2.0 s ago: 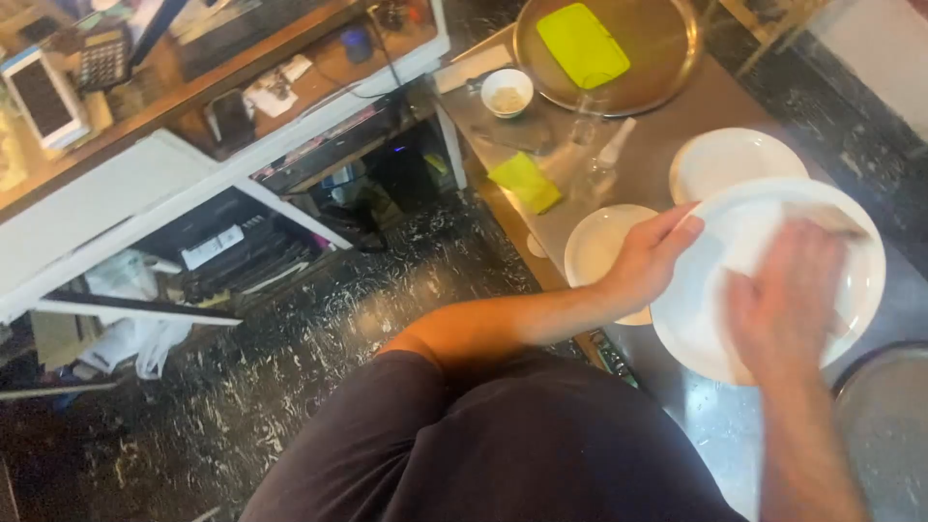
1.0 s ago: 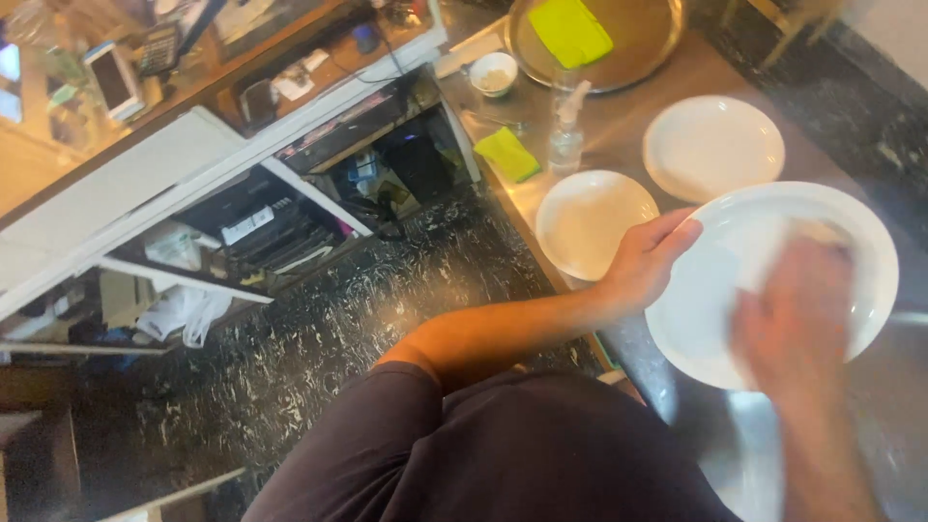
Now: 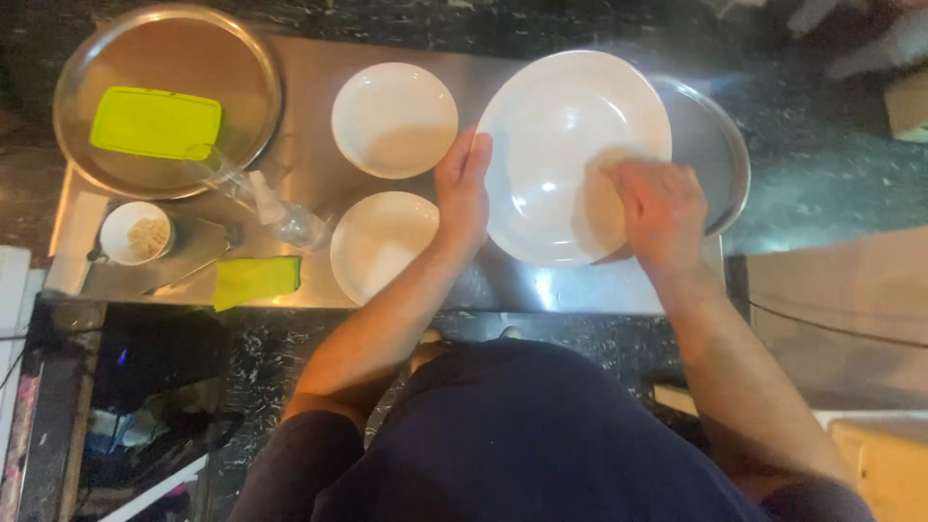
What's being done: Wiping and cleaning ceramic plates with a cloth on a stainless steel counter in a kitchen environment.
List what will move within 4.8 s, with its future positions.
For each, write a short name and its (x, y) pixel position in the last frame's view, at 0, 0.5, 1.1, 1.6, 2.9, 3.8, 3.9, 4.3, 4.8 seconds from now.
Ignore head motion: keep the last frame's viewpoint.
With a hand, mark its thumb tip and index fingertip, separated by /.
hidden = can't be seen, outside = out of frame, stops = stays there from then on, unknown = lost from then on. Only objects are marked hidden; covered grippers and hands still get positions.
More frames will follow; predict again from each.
white ceramic plate: (573, 157) (595, 208) (615, 169) (572, 177) (585, 153) (611, 139) (611, 143) (612, 139) (573, 166)
beige wiping cloth: (638, 181) (651, 116) (707, 147) (654, 146) (630, 207) (591, 205) (583, 209) (693, 136) (636, 210)
left hand: (486, 134)/(491, 121) (512, 174)/(516, 161) (531, 147)/(525, 137) (502, 156)/(496, 147) (493, 140)/(498, 126) (524, 114)/(525, 105) (520, 121)/(521, 112) (525, 114)/(534, 134) (497, 153)/(469, 98)
right hand: (619, 174)/(613, 173) (633, 127)/(638, 114) (593, 177)/(601, 156) (676, 142)/(673, 143) (607, 252)/(609, 210) (567, 288)/(563, 231) (564, 294)/(560, 231) (690, 135)/(695, 116) (644, 172)/(645, 156)

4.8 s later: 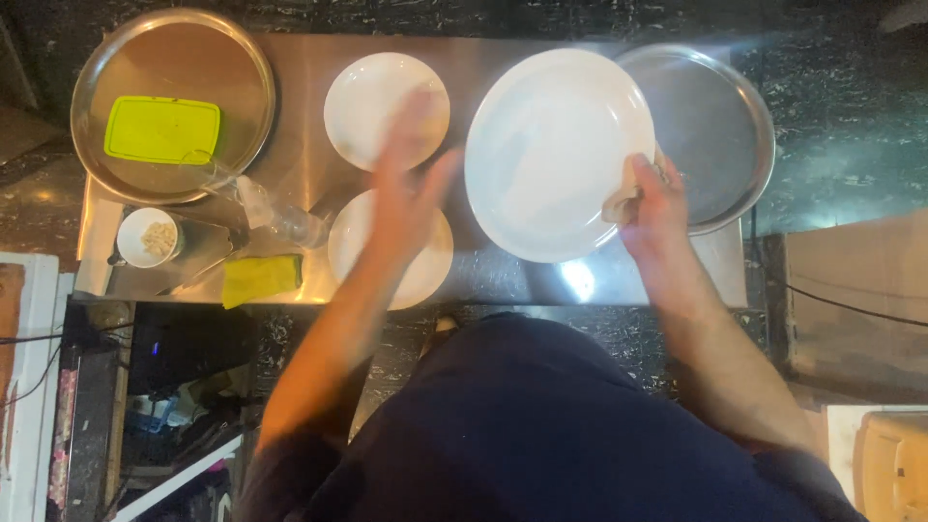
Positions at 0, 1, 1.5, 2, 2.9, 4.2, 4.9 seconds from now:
white ceramic plate: (560, 155) (582, 175) (603, 186) (601, 188) (532, 191) (572, 162) (591, 152)
beige wiping cloth: (628, 200) (613, 235) (634, 243) (651, 239) (608, 205) (622, 212) (558, 195)
clear spray bottle: (281, 216) (439, 255) (517, 272) (279, 194) (273, 205) stops
left hand: (459, 152)/(429, 96) (466, 253)/(463, 232) (556, 275)/(547, 249) (268, 191)/(244, 165) (476, 182)/(462, 184) (506, 140)/(503, 144) (509, 139)/(511, 141)
right hand: (633, 160)/(637, 141) (631, 202)/(646, 198) (658, 215)/(669, 216) (667, 201)/(672, 195) (603, 158)/(611, 149) (592, 293)/(592, 230) (533, 309)/(536, 225)

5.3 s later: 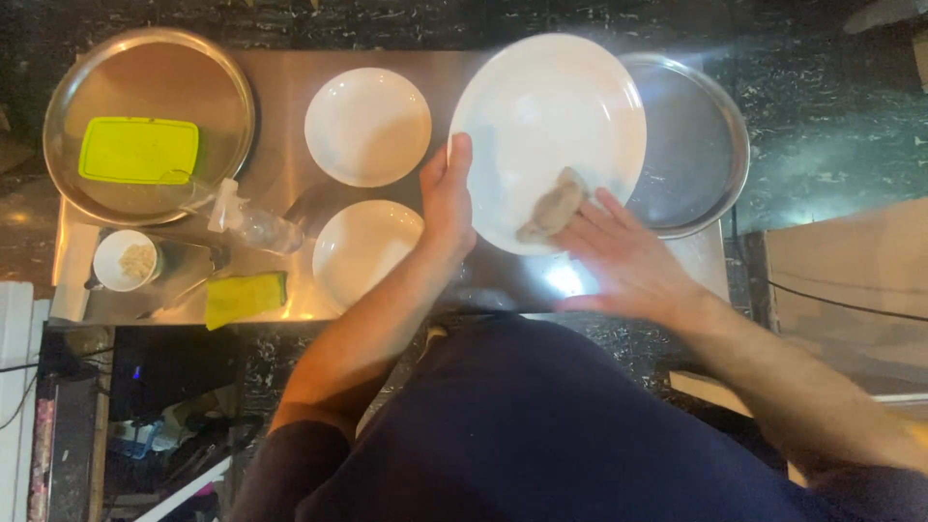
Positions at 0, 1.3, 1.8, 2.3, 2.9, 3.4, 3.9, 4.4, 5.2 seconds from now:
white ceramic plate: (547, 145) (567, 158) (588, 156) (566, 153) (557, 148) (547, 147) (569, 202) (559, 223) (584, 224)
beige wiping cloth: (555, 209) (633, 173) (534, 181) (565, 230) (605, 205) (614, 218) (631, 151) (583, 164) (604, 167)
left hand: (471, 133)/(478, 133) (486, 146)/(500, 149) (500, 148)/(513, 160) (482, 140)/(498, 158) (476, 133)/(494, 141) (467, 134)/(484, 141) (522, 173)/(521, 170) (559, 192)/(558, 168) (572, 195)/(578, 193)
right hand: (538, 322)/(531, 229) (580, 242)/(622, 174) (498, 292)/(521, 216) (530, 316)/(544, 240) (556, 264)/(595, 195) (583, 262)/(588, 235) (597, 130)/(612, 129) (587, 183)/(598, 180) (609, 186)/(619, 175)

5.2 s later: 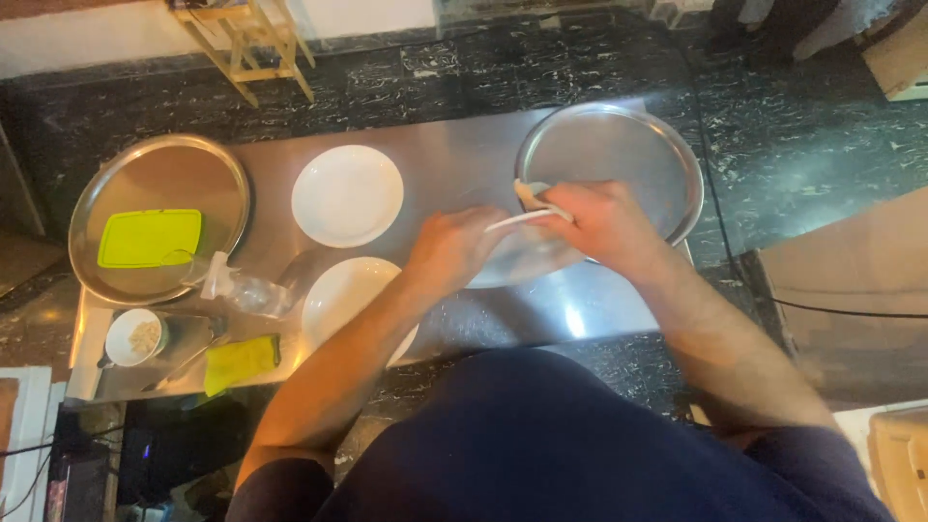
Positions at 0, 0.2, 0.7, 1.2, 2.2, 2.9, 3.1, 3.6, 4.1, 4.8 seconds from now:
white ceramic plate: (522, 248) (537, 211) (525, 252) (469, 156) (504, 187) (512, 179) (469, 160) (495, 186) (511, 189) (477, 166)
beige wiping cloth: (534, 197) (606, 181) (538, 192) (580, 224) (483, 243) (517, 171) (555, 235) (519, 215) (514, 173) (533, 237)
left hand: (505, 223)/(510, 221) (476, 202)/(474, 203) (506, 229)/(508, 209) (387, 176)/(382, 159) (414, 195)/(425, 193) (420, 189)/(432, 188) (380, 180)/(386, 169) (407, 180)/(409, 213) (425, 188)/(435, 211) (392, 179)/(402, 173)
right hand: (541, 213)/(548, 202) (588, 180)/(606, 174) (551, 208)/(558, 203) (575, 210)/(570, 224) (471, 333)/(472, 252) (447, 301)/(460, 224) (542, 261)/(545, 259) (565, 156)/(558, 148) (482, 219)/(499, 158) (552, 206)/(547, 178)

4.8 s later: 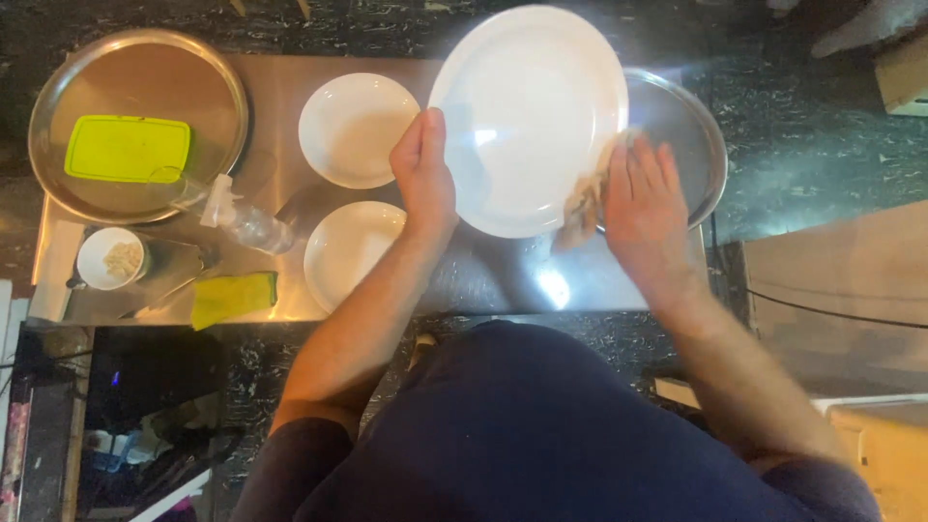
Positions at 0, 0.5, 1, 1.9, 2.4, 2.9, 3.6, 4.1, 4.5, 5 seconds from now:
white ceramic plate: (528, 122) (530, 128) (532, 147) (553, 175) (562, 196) (542, 211) (561, 171) (561, 231) (555, 203) (526, 193)
beige wiping cloth: (587, 207) (648, 146) (525, 222) (573, 136) (530, 167) (671, 138) (630, 221) (630, 191) (620, 239) (599, 220)
left hand: (434, 124)/(443, 119) (436, 122)/(445, 129) (443, 138)/(451, 132) (468, 152)/(471, 150) (487, 168)/(497, 171) (504, 192)/(503, 178) (508, 189)/(492, 179) (524, 196)/(508, 195) (512, 225)/(492, 220) (461, 180)/(454, 172)
right hand: (615, 176)/(614, 145) (636, 159)/(630, 152) (514, 233)/(505, 228) (578, 151)/(573, 148) (516, 199)/(518, 197) (659, 136)/(656, 154) (639, 178)/(634, 172) (617, 197)/(619, 196) (617, 220)/(610, 209) (592, 211)/(596, 202)

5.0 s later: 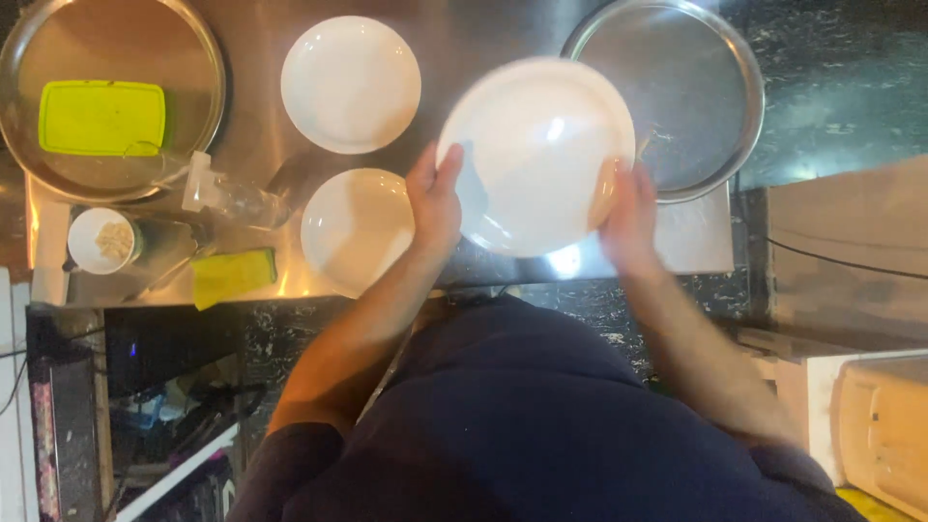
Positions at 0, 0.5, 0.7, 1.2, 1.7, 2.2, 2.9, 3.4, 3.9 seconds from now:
white ceramic plate: (535, 157) (532, 120) (553, 156) (539, 146) (522, 216) (506, 201) stops
beige wiping cloth: (616, 186) (632, 227) (690, 169) (562, 227) (568, 254) (635, 255) (663, 265) (643, 299) (683, 371)
left hand: (463, 149)/(454, 137) (445, 108)/(445, 83) (478, 119)/(485, 102) (469, 145)/(451, 137) (489, 249)/(467, 231) (485, 242)/(466, 239) (318, 132)/(294, 111) (378, 151)/(366, 135) (647, 386)/(693, 342)
right hand: (609, 177)/(613, 164) (689, 204)/(661, 198) (719, 160)/(680, 159) (568, 197)/(576, 204) (567, 235)/(566, 239) (667, 225)/(628, 234) (692, 240)/(649, 236) (652, 319)/(653, 289) (696, 393)/(696, 396)

